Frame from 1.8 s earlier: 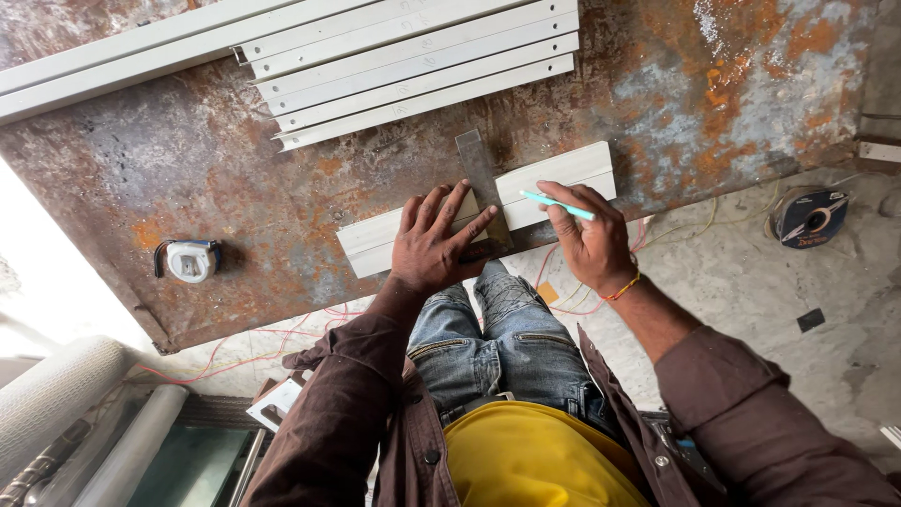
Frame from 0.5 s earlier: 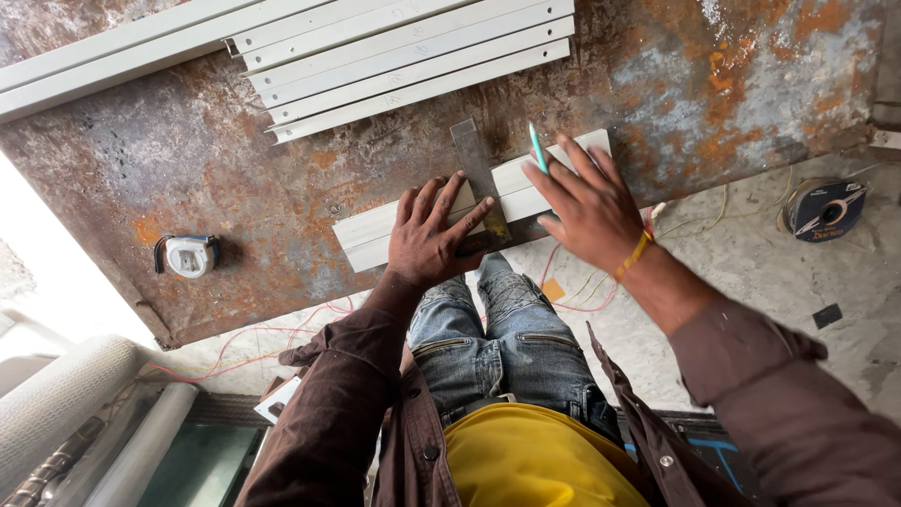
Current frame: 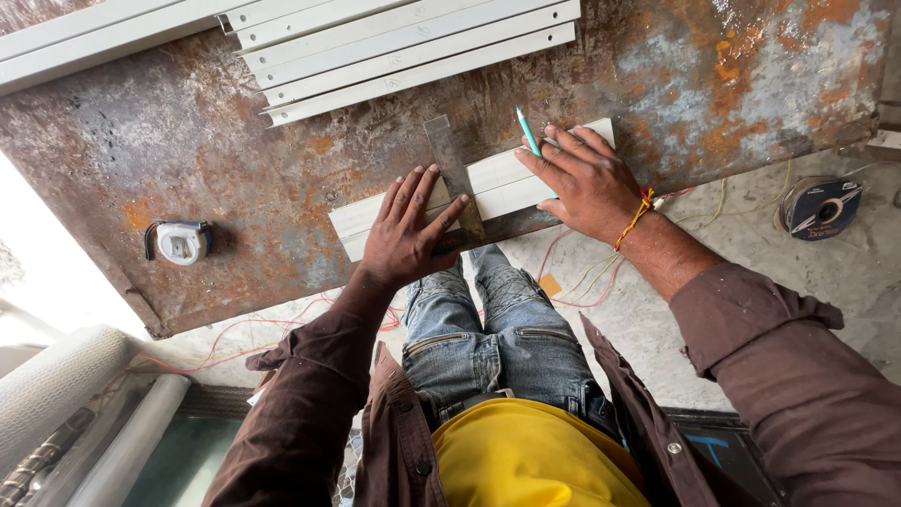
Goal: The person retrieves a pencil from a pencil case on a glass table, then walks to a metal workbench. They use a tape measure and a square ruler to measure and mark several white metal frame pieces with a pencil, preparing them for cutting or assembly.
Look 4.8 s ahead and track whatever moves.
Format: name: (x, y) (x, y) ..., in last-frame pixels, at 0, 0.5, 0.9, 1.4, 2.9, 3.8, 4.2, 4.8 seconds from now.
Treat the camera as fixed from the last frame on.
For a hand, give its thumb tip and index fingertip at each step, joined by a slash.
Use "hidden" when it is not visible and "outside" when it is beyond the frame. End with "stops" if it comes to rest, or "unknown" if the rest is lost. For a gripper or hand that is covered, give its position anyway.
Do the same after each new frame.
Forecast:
mint green pencil: (528, 132) (528, 133) (530, 133) (513, 201) (502, 236) (516, 118) (513, 117) (509, 117)
metal square ruler: (455, 180) (450, 182) (452, 181) (450, 180) (451, 182) (435, 191) (426, 151) (431, 134)
left hand: (460, 260)/(467, 197) (458, 261)/(463, 196) (460, 254)/(464, 197) (457, 253)/(464, 197) (458, 253)/(463, 196) (438, 258)/(447, 225) (438, 225)/(448, 192) (444, 211)/(450, 181)
right hand: (543, 210)/(519, 152) (543, 210)/(519, 151) (544, 210)/(520, 153) (504, 216)/(496, 180) (503, 245)/(495, 221) (528, 173)/(517, 144) (531, 166)/(518, 145) (527, 160)/(516, 145)

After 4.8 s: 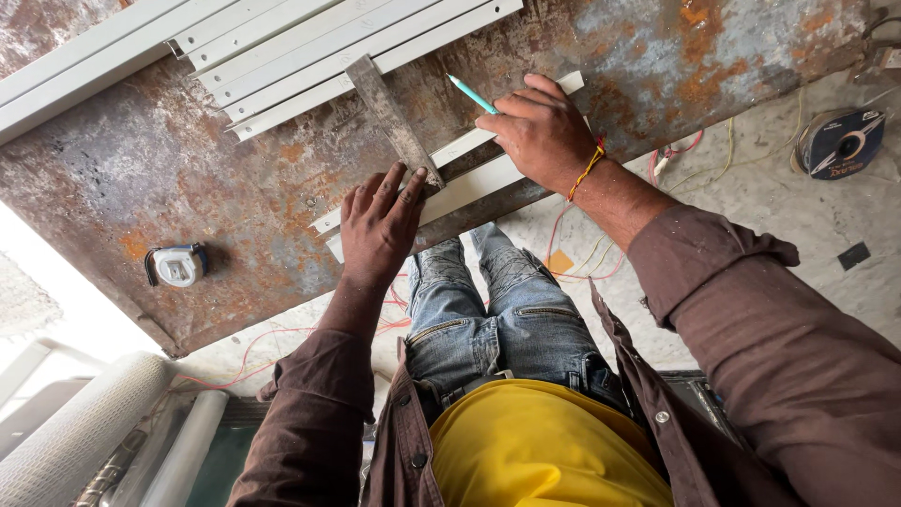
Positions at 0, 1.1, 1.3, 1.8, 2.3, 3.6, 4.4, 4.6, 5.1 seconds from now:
mint green pencil: (473, 96) (474, 200) (468, 182) (483, 108) (461, 108) stops
metal square ruler: (396, 125) (397, 126) (397, 126) (392, 134) (242, 276) (277, 254) (400, 168) (391, 151) (392, 152)
short white metal frame piece: (462, 190) (462, 190) (462, 190) (462, 190) (462, 190) (450, 174) stops
left hand: (422, 201)/(421, 169) (424, 202)/(422, 170) (424, 202)/(424, 170) (417, 205)/(401, 181) (329, 279)/(290, 270) (334, 252)/(271, 251) (414, 243)/(419, 211) (413, 223)/(421, 191) (417, 224)/(417, 190)
right hand: (499, 138)/(485, 124) (463, 206)/(455, 179) (467, 196)/(458, 169) (503, 176)/(480, 131) (504, 176)/(463, 130) (499, 165)/(463, 127) stops

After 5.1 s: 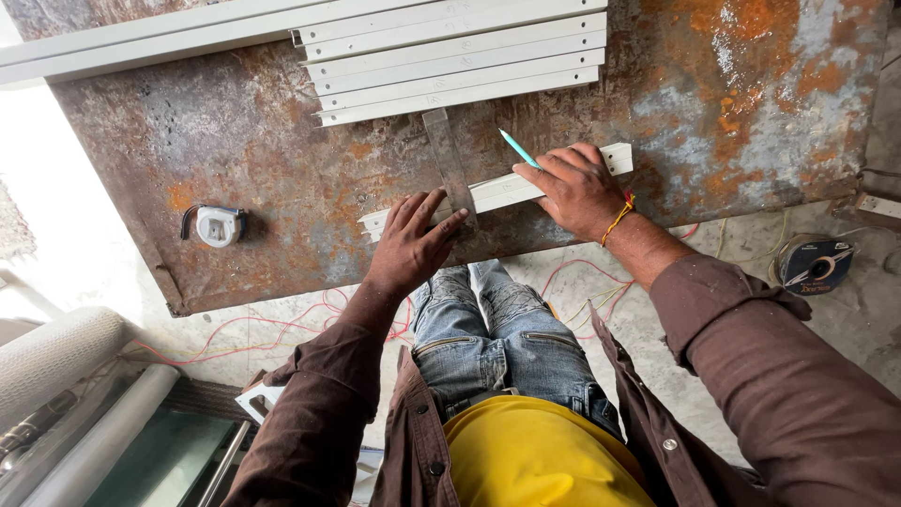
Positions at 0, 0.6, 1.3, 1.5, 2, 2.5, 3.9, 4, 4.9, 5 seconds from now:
mint green pencil: (520, 151) (514, 220) (498, 229) (521, 242) (552, 150) (554, 150) (501, 168) (496, 172) (491, 169) (490, 178)
metal square ruler: (450, 170) (449, 170) (450, 172) (450, 171) (456, 168) (503, 152) stops
left hand: (454, 240)/(465, 209) (454, 240)/(465, 209) (455, 240)/(466, 210) (454, 242)/(466, 211) (468, 237)/(477, 207) (502, 229)/(520, 196) stops
right hand: (542, 202)/(518, 168) (506, 235)/(500, 203) (500, 241)/(491, 219) (516, 244)/(509, 227) (571, 183)/(552, 164) (566, 184)/(551, 164) (500, 178)/(502, 161) (494, 181)/(495, 162) (490, 177)/(487, 154) (490, 188)/(486, 165)

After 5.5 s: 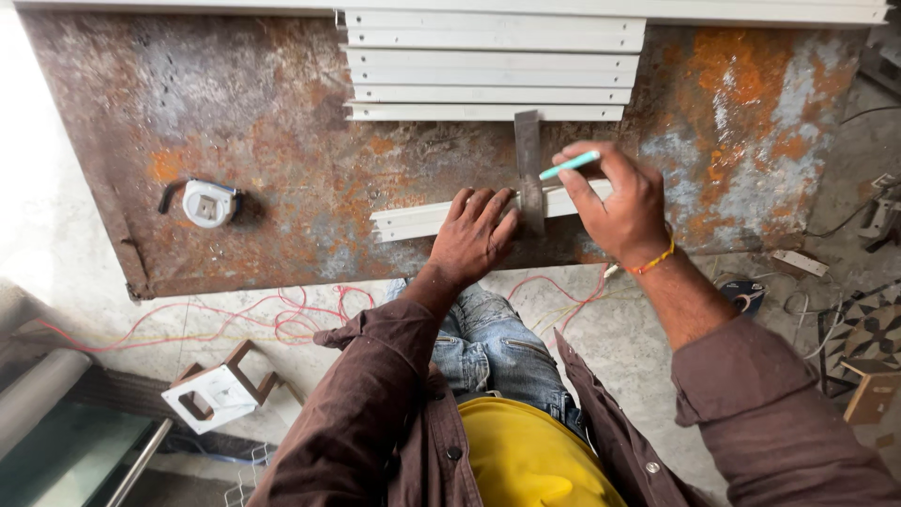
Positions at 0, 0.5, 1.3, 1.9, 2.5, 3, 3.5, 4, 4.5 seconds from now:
mint green pencil: (569, 165) (635, 196) (556, 312) (688, 219) (710, 183) (639, 143) (633, 143) stops
metal square ruler: (529, 172) (338, 220) (309, 212) stops
short white metal frame piece: (507, 204) (503, 202) (452, 212) (578, 196) (557, 197) (526, 215) (530, 203) stops
short white metal frame piece: (510, 217) (506, 216) (444, 230) (542, 233) (522, 246) (487, 260) (494, 249) stops
left hand: (509, 236)/(516, 210) (395, 268)/(372, 254) (427, 227)/(425, 192) (493, 162)/(517, 121) (480, 200)/(494, 170) (447, 194)/(472, 164) (453, 184)/(482, 160) stops
right hand: (563, 171)/(571, 155) (627, 197)/(621, 183) (530, 308)/(558, 257) (654, 237)/(615, 229) (648, 221)/(618, 194) (574, 185)/(552, 170) (570, 183)/(555, 160) (570, 179)/(559, 159) (574, 182)/(561, 164)

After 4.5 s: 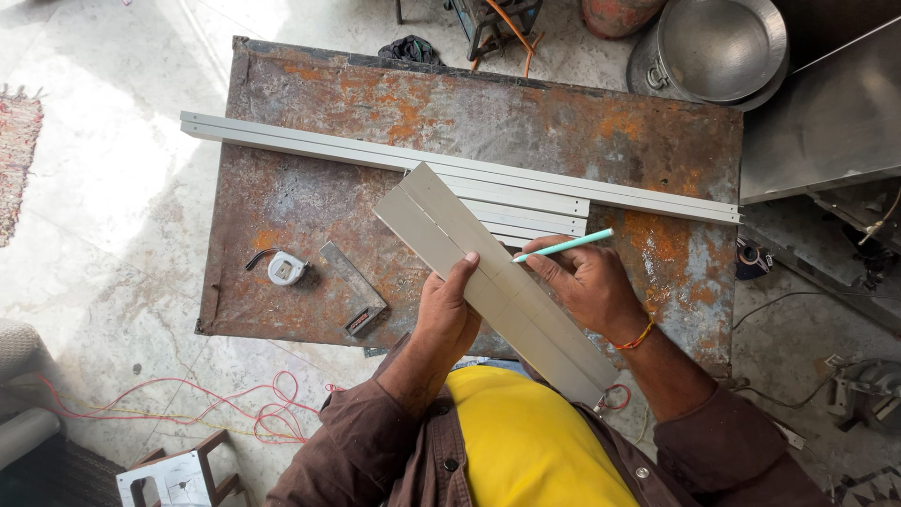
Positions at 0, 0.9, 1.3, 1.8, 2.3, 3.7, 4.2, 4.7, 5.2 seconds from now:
mint green pencil: (563, 246) (575, 267) (582, 279) (586, 285) (573, 256) (556, 253) stops
short white metal frame piece: (512, 276) (511, 284) (510, 285) (510, 286) (517, 288) stops
right hand: (533, 263)/(528, 255) (549, 287)/(543, 280) (558, 298)/(552, 291) (560, 304)/(554, 296) (552, 269)/(540, 265) (538, 264)/(540, 261) stops

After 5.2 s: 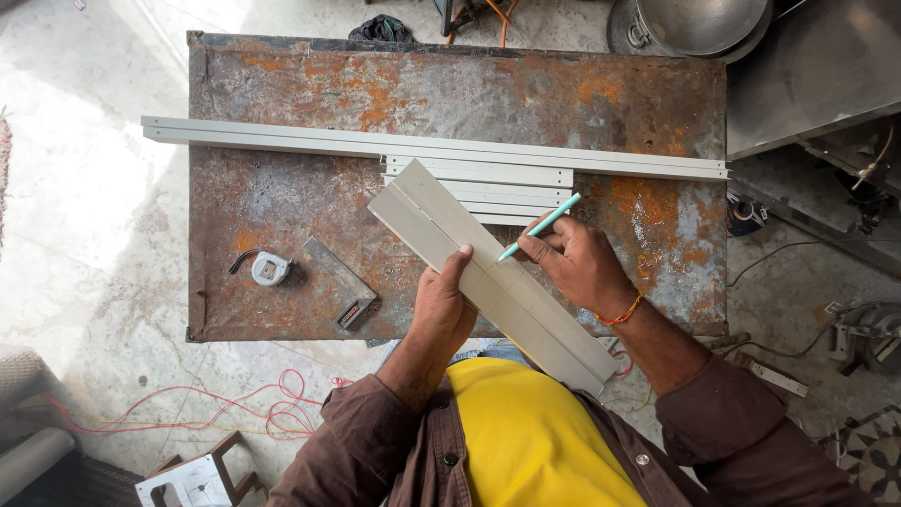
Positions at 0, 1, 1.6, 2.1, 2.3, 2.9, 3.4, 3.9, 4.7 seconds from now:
mint green pencil: (539, 228) (567, 259) (560, 243) (556, 237) (569, 252) (565, 247) (572, 256) (576, 261) (563, 237)
right hand: (527, 243)/(529, 239) (549, 269)/(553, 263) (549, 260)/(549, 256) (546, 255)/(545, 249) (554, 265)/(554, 259) (555, 265)/(554, 259) (560, 271)/(559, 265) (562, 273)/(561, 265) (549, 252)/(548, 245)

